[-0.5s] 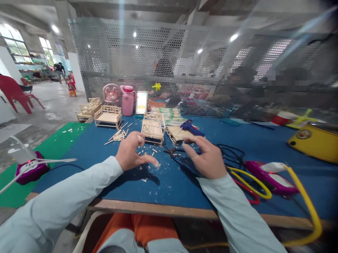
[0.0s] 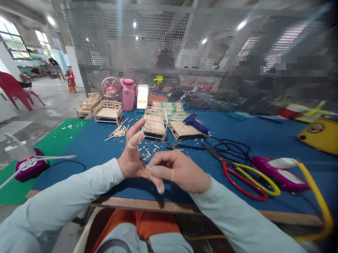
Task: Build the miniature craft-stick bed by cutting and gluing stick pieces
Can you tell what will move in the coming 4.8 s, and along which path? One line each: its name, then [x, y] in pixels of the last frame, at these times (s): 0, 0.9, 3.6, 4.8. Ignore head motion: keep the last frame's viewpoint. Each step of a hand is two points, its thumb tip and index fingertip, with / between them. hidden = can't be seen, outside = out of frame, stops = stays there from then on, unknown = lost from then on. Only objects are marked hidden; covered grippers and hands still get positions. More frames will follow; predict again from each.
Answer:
scissors with red and yellow handles: [235, 171] [235, 171] [179, 189] [241, 188]
left hand: [162, 178]/[143, 130] [137, 120]/[153, 137] [136, 141]/[125, 109] [142, 138]/[143, 142]
right hand: [147, 167]/[150, 173] [140, 168]/[140, 177] [173, 201]/[160, 187] [242, 194]/[237, 192]

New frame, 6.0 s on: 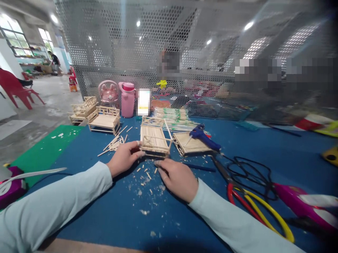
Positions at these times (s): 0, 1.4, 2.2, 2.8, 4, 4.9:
scissors with red and yellow handles: [240, 193] [240, 193] [240, 193] [240, 193] hidden [255, 210]
left hand: [143, 153]/[146, 148] [139, 153]/[140, 144] [144, 171]/[143, 172] [141, 161]/[142, 161] [150, 177]/[150, 177] [149, 164]/[150, 165]
right hand: [160, 167]/[153, 164] [151, 176]/[148, 175] [194, 172]/[199, 176] [192, 184]/[194, 191] [216, 186]/[216, 187] [251, 212]/[246, 190]

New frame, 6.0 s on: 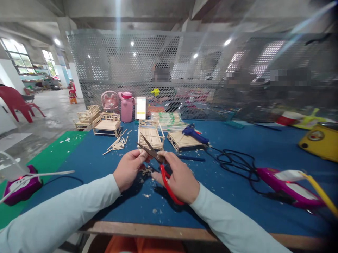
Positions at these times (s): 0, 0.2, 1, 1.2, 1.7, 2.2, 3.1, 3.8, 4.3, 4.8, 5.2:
scissors with red and yellow handles: [162, 165] [163, 167] [169, 163] [169, 162] [167, 166] [166, 167] [167, 169] [172, 156] [171, 158] [165, 167] [165, 169]
short wooden stick piece: [146, 153] [145, 154] [152, 152] [155, 152] [152, 153] [151, 154] [153, 155] [158, 162] [158, 161] [155, 150] [155, 151]
left hand: [151, 152]/[151, 157] [150, 152]/[150, 158] [155, 155]/[153, 154] [158, 156]/[155, 154] [158, 155]/[156, 157] [157, 156]/[156, 156] [154, 157]/[158, 160] [157, 166]/[159, 167] [159, 165]/[158, 168] [151, 152]/[153, 160] [152, 154]/[152, 160]
right hand: [154, 171]/[156, 155] [154, 173]/[155, 156] [162, 165]/[159, 154] [161, 163]/[158, 154] [162, 173]/[155, 154] [162, 174]/[155, 154] [165, 173]/[157, 165] [160, 161]/[158, 155] [160, 160]/[160, 154] [162, 174]/[148, 157] [164, 178]/[149, 158]

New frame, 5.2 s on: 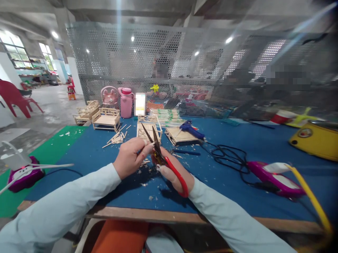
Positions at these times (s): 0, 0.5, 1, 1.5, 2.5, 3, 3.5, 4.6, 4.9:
scissors with red and yellow handles: [162, 159] [163, 160] [162, 160] [164, 161] [176, 149] [177, 147] [172, 149] [210, 169] [220, 174]
short wooden stick piece: [153, 144] [154, 144] [154, 144] [153, 145] [155, 148] [144, 152] [134, 158] [128, 154] [144, 154]
left hand: [150, 146]/[150, 153] [152, 146]/[151, 154] [152, 145]/[151, 154] [152, 147]/[149, 156] [154, 150]/[152, 153] [142, 154]/[145, 154] [131, 158]/[131, 158] [126, 154]/[127, 157] [144, 155]/[144, 157]
right hand: [161, 167]/[147, 151] [163, 170]/[147, 148] [163, 170]/[146, 148] [156, 163]/[151, 160] [165, 149]/[163, 144] [164, 146]/[166, 141] [162, 150]/[164, 143] unknown

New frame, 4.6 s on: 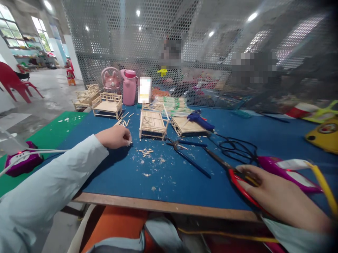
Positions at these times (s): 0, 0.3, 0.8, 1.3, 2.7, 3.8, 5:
scissors with red and yellow handles: [219, 162] [229, 168] [241, 168] stops
short wooden stick piece: [131, 143] [148, 144] [160, 134] [157, 128] hidden hidden hidden
left hand: [129, 143]/[129, 146] [148, 145]/[147, 147] [161, 136]/[155, 137] [142, 129]/[139, 112] [158, 129]/[151, 119] stops

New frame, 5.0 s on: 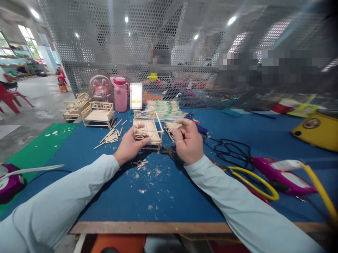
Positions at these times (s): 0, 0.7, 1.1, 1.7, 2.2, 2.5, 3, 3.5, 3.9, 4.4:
blue hot glue gun: [198, 126] [198, 126] [198, 126] [198, 126] [198, 126] [198, 126] [190, 122] [195, 124] [205, 118] [196, 141]
left hand: [150, 139]/[145, 127] [150, 139]/[146, 127] [150, 139]/[146, 127] [152, 144]/[142, 123] [156, 158]/[157, 146] [157, 141]/[157, 138] [156, 150]/[157, 154] [161, 160]/[162, 162] [162, 163]/[162, 163] [163, 163]/[161, 164]
right hand: [174, 130]/[173, 122] [155, 141]/[153, 137] [154, 138]/[155, 139] [157, 138]/[157, 138] [157, 140]/[159, 141] [160, 138]/[158, 141] [193, 124]/[192, 115] [190, 128]/[192, 125] [198, 122]/[197, 117] [199, 148]/[195, 147]

